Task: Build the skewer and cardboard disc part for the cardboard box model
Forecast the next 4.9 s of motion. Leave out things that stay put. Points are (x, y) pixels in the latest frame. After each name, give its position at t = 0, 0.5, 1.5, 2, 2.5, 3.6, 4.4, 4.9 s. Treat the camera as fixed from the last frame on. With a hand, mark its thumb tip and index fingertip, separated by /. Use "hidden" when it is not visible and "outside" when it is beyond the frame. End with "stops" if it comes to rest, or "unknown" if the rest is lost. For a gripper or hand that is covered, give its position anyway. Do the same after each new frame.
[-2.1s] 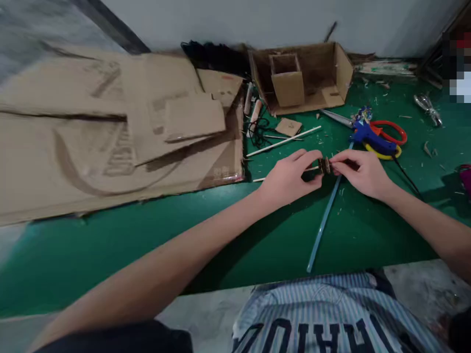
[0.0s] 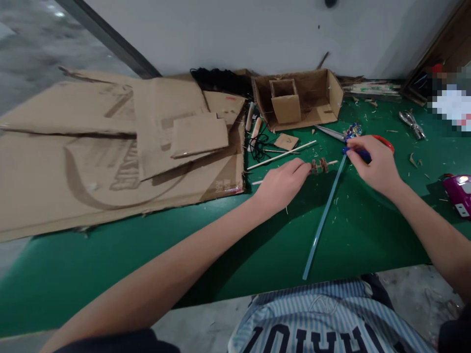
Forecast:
wooden skewer with cardboard discs: (313, 168) (306, 139) (300, 137) (304, 142) stops
blue hot glue gun: (358, 149) (355, 147) (332, 170) (333, 170) stops
left hand: (304, 172)/(307, 171) (288, 148)/(295, 147) (294, 143)/(299, 146) (298, 148)/(302, 151) (297, 149)/(300, 154) (296, 148)/(299, 152) (296, 150)/(299, 153) (294, 148)/(296, 156)
right hand: (348, 152)/(343, 146) (355, 154)/(360, 145) (339, 173)/(334, 161) (346, 171)/(340, 163) (344, 169)/(341, 164) stops

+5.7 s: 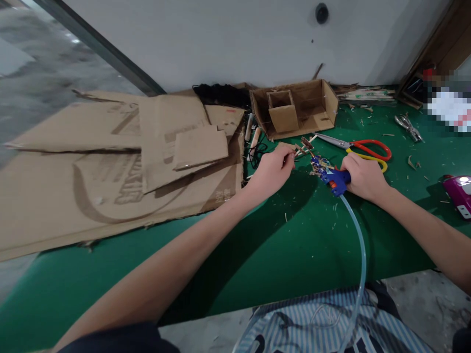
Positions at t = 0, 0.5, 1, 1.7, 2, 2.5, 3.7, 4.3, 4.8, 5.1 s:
wooden skewer with cardboard discs: (299, 151) (299, 152) (300, 154) (300, 153) (297, 151) (307, 162) (318, 176) stops
blue hot glue gun: (334, 177) (334, 177) (334, 177) (335, 176) (337, 177) (351, 160) (353, 167) (354, 163) stops
left hand: (290, 155)/(292, 165) (291, 156)/(296, 162) (292, 157)/(296, 164) (294, 160)/(295, 164) (289, 158)/(290, 162) (302, 167)/(301, 175) (310, 179)/(311, 181) (310, 176)/(316, 174) (311, 178)/(316, 175) (312, 174)/(314, 173)
right hand: (343, 176)/(342, 172) (342, 175)/(342, 172) (342, 175)/(343, 172) (339, 175)/(335, 164) (337, 176)/(332, 163) (339, 159)/(342, 161) (326, 174)/(335, 177) (326, 176)/(329, 171) (325, 177)/(332, 172) (327, 173)/(332, 169)

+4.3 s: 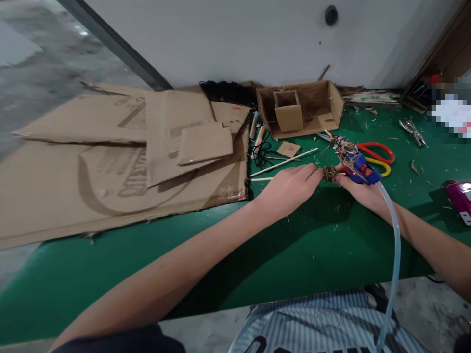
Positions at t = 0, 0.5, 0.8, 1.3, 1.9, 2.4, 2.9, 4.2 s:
wooden skewer with cardboard discs: (322, 175) (323, 176) (323, 174) (321, 172) (322, 175) (319, 161) (299, 130) (307, 161)
blue hot glue gun: (359, 166) (357, 166) (359, 164) (359, 162) (358, 162) (371, 154) (394, 136) (406, 126)
left hand: (313, 176)/(319, 175) (315, 178)/(319, 176) (316, 175)/(317, 174) (318, 175)/(318, 173) (322, 179)/(317, 181) (298, 163)/(300, 168) (289, 152)/(296, 154) (296, 184)/(295, 186)
right hand: (329, 177)/(333, 172) (329, 178)/(335, 174) (330, 174)/(335, 171) (330, 173)/(335, 168) (330, 175)/(336, 172) (345, 159)/(349, 157) (390, 150)/(395, 136) (323, 200)/(319, 174)

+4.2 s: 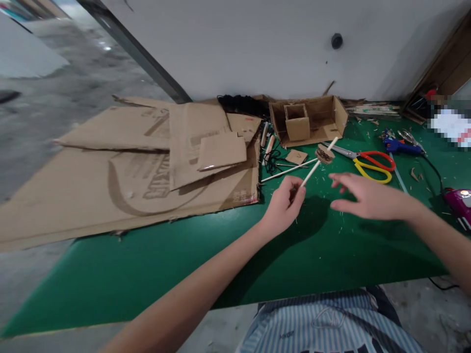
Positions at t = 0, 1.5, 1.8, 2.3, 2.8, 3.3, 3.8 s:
wooden skewer with cardboard discs: (314, 168) (313, 133) (312, 135) (314, 134) (322, 136) (329, 138) (333, 142)
teal-handled cutting pliers: hidden hidden hidden hidden hidden (333, 66) (326, 52)
thin cardboard strips: (329, 88) (329, 88) (329, 88) (327, 88) (327, 71) (328, 45) (330, 53)
left hand: (304, 189)/(303, 191) (319, 166)/(320, 170) (320, 168)/(321, 165) (318, 167)/(320, 166) (322, 167)/(321, 170) (323, 169)/(323, 171) (325, 171)/(325, 173)
right hand: (329, 204)/(324, 180) (350, 115)/(343, 115) unknown

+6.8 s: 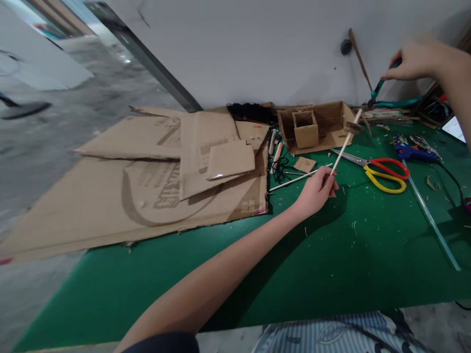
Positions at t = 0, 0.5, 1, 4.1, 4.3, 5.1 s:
wooden skewer with cardboard discs: (344, 145) (249, 92) (307, 132) (328, 141) (314, 141) (313, 137)
teal-handled cutting pliers: (383, 93) (353, 152) (330, 195) (330, 195) (330, 195) (335, 179)
left hand: (334, 175)/(334, 178) (280, 132)/(284, 140) (316, 170)/(317, 174) (318, 174)/(323, 175) (316, 172)/(318, 173) unknown
right hand: (381, 82)/(389, 73) (356, 163)/(342, 159) (367, 134)/(364, 140) (363, 100)/(357, 87) (369, 125)/(376, 123) (334, 193)/(332, 168)

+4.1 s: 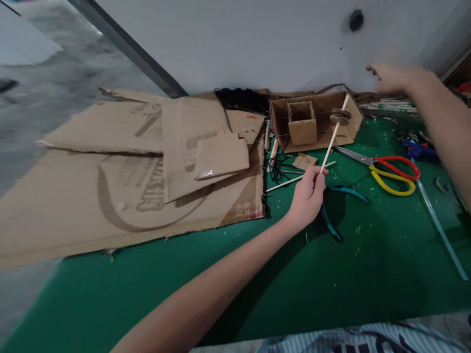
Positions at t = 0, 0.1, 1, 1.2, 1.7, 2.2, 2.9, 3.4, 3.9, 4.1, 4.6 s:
wooden skewer with cardboard discs: (333, 137) (317, 137) (317, 134) (316, 133) (324, 140) (331, 150) (351, 157) (346, 155) (324, 164) stops
teal-handled cutting pliers: (335, 200) (335, 200) (341, 182) (340, 180) (337, 179) (340, 178) (352, 181) (351, 179) (333, 190) (334, 190) (340, 187)
right hand: (371, 89)/(365, 74) (378, 120)/(385, 118) (338, 197)/(336, 168) (338, 197)/(336, 163) (336, 199)/(336, 167) (337, 196)/(336, 164) (333, 191)/(338, 182) (330, 190)/(339, 186) (311, 203)/(317, 195) (317, 200)/(319, 198) (322, 200)/(321, 196)

